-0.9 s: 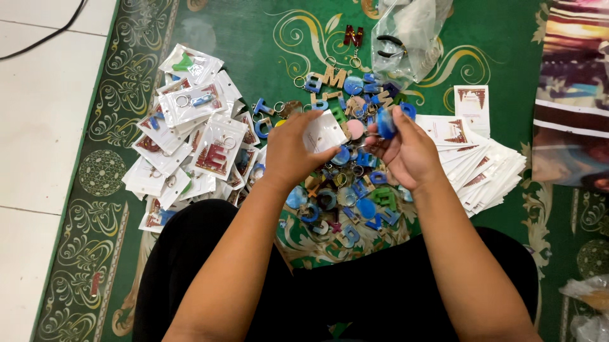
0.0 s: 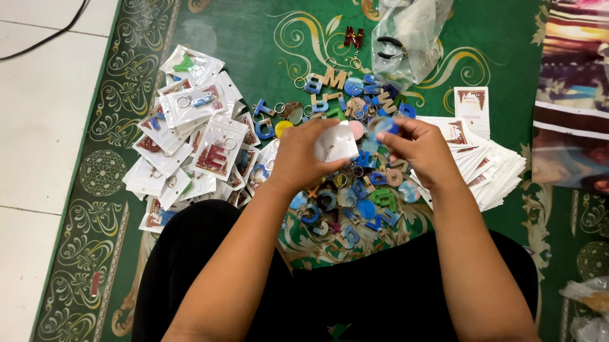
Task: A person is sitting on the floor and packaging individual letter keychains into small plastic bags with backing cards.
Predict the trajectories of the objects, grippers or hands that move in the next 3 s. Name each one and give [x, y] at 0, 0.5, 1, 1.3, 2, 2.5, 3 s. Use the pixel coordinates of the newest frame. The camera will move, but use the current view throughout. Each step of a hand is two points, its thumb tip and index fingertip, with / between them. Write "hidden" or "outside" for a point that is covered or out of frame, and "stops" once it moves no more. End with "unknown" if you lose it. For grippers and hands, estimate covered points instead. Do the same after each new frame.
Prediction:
small plastic bag with white backing card: [336, 143] [345, 154] [349, 159] stops
round blue resin keychain: [382, 129] [370, 150] [357, 158] [350, 159] [344, 162] stops
left hand: [346, 161]/[338, 118] [351, 175]/[351, 132] [353, 181]/[354, 137] [352, 179]/[355, 134] [354, 182]/[356, 138] stops
right hand: [381, 134]/[383, 122] [374, 143]/[373, 141] [367, 153]/[366, 146] [362, 155]/[364, 150] [370, 157]/[365, 151] [371, 163]/[366, 152] [373, 158]/[365, 153]

